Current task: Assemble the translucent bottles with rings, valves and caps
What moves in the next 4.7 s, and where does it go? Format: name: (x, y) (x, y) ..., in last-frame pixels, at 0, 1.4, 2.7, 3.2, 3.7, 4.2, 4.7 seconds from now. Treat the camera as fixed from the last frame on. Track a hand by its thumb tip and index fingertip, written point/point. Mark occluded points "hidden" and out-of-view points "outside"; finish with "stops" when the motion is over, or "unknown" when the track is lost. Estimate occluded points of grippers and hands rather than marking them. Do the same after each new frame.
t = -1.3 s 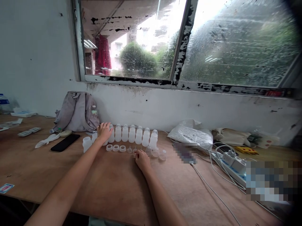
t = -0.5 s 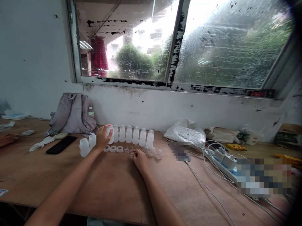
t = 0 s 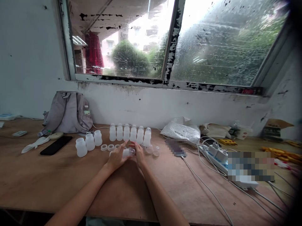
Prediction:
clear bottle cap: (132, 152) (128, 155) (156, 155) stops
translucent screw ring: (127, 153) (123, 155) (125, 157) (125, 156) (123, 157) (124, 157) (125, 156)
left hand: (131, 155)/(128, 141) (117, 145)/(117, 152) (116, 147)/(117, 154) (116, 147)/(116, 153) (116, 147)/(115, 152) (117, 146)/(115, 155) (117, 146)/(117, 155)
right hand: (135, 143)/(130, 143) (127, 149)/(125, 154) (153, 154)/(156, 152) (144, 147)/(146, 149) (123, 154)/(123, 159) (123, 162)/(122, 154) (129, 151)/(132, 158)

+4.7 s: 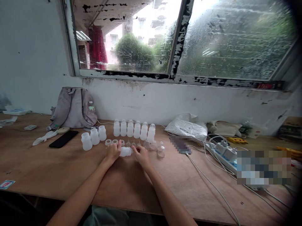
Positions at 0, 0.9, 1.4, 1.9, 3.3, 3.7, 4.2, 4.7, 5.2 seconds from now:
translucent bottle body: (121, 151) (121, 150) (123, 149) hidden (110, 131) stops
translucent screw ring: (129, 151) (129, 150) (135, 152) (132, 160) (133, 157) (124, 152) (117, 153) (106, 150) (106, 149)
clear silicone nipple: (133, 151) (134, 150) (138, 150) hidden hidden hidden (120, 151) (128, 148) (128, 148)
right hand: (133, 146)/(136, 153) (134, 145)/(135, 151) (139, 148)/(137, 146) (134, 154)/(132, 147) (133, 152)/(132, 153) (126, 150)/(122, 149) (122, 151)/(117, 147) (128, 147)/(127, 145) (128, 148)/(128, 145)

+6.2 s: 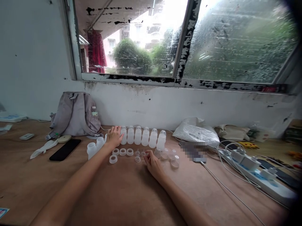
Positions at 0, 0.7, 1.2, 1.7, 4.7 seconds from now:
translucent bottle body: (124, 137) (125, 128) (141, 171) (146, 172) (147, 174)
clear bottle cap: (124, 129) (127, 123) (147, 154) (150, 157) (167, 158)
left hand: (123, 134)/(122, 128) (130, 126)/(126, 121) (149, 158)/(150, 151) (152, 183)/(153, 173) (146, 178)/(146, 179)
right hand: (146, 157)/(145, 154) (145, 159)/(142, 157) (152, 145)/(150, 150) (145, 154)/(150, 159) (144, 156)/(141, 150)

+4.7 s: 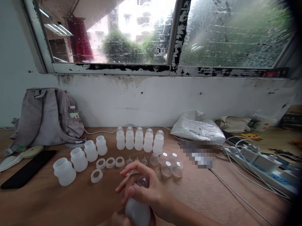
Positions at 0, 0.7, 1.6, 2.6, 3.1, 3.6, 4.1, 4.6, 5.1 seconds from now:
translucent bottle body: (138, 211) (128, 201) (134, 199) (111, 141) (112, 142) stops
translucent screw ring: (141, 187) (135, 175) (139, 170) (139, 203) (138, 202) (133, 183) (128, 179) (113, 177) (115, 185)
clear silicone nipple: (143, 180) (137, 165) (140, 161) (138, 197) (139, 197) (138, 180) (134, 177) (140, 174) (141, 174)
left hand: (135, 222)/(137, 220) (128, 217)/(141, 203) (143, 212)/(148, 198) (114, 141)/(109, 134) (115, 142)/(111, 135) (127, 179)/(126, 165) (125, 189)/(125, 179) (106, 183)/(118, 175) (111, 194)/(121, 180)
right hand: (127, 192)/(124, 175) (142, 151)/(139, 159) (144, 151)/(142, 157) (140, 189)/(137, 191) (140, 205)/(137, 192) (139, 188)/(135, 178) (140, 182)/(134, 175) (144, 175)/(140, 171) (145, 174)/(140, 170)

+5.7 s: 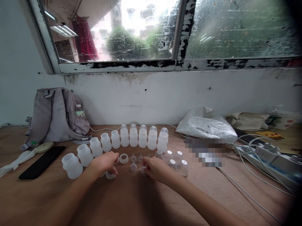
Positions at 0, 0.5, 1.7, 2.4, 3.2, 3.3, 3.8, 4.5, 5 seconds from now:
translucent bottle body: (125, 137) (125, 137) (125, 137) (125, 137) (144, 147) (144, 147) (145, 160) (135, 173) (127, 157)
clear bottle cap: (124, 127) (124, 127) (124, 127) (124, 127) (154, 142) (154, 143) (162, 151) (169, 156) (159, 164)
screw ring with nipple: hidden hidden hidden hidden (149, 144) (149, 145) (154, 155) (154, 160) (138, 149)
left hand: (114, 174)/(116, 164) (117, 167)/(118, 164) (103, 168)/(106, 164) (125, 129)/(122, 121) (155, 147)/(153, 136) (155, 149)/(151, 133) (156, 164)/(152, 162) (154, 172)/(150, 170) (138, 156)/(131, 155)
right hand: (148, 168)/(145, 167) (144, 167)/(144, 164) (143, 166)/(144, 164) (145, 162)/(144, 158) (152, 145)/(151, 139) (154, 142)/(153, 139) (154, 142)/(164, 154) (169, 137)/(177, 150) (160, 165)/(155, 158)

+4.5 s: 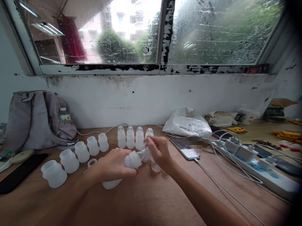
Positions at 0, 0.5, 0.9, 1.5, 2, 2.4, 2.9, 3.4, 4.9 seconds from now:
translucent bottle body: (118, 174) (112, 159) (112, 160) (112, 161) (115, 162) (122, 155) (135, 158) (134, 176) (121, 174)
clear bottle cap: (146, 154) (142, 163) (144, 168) stops
screw ring with nipple: (135, 159) (122, 150) (123, 153) (122, 154) (125, 156) (130, 148) (144, 147) (147, 147) (133, 156)
left hand: (135, 171)/(131, 169) (122, 157)/(115, 156) (121, 160)/(116, 158) (122, 161)/(116, 159) (125, 163)/(118, 161) (132, 154)/(126, 150) (141, 163)/(135, 160) (135, 174)/(146, 177) (129, 171)/(128, 163)
right hand: (149, 137)/(156, 148) (145, 164)/(140, 157) (146, 167)/(144, 162) (146, 163)/(143, 160) (138, 161)/(139, 156) (129, 149)/(131, 149) (138, 141)/(144, 148) (145, 148)/(142, 148) (136, 148)/(140, 151)

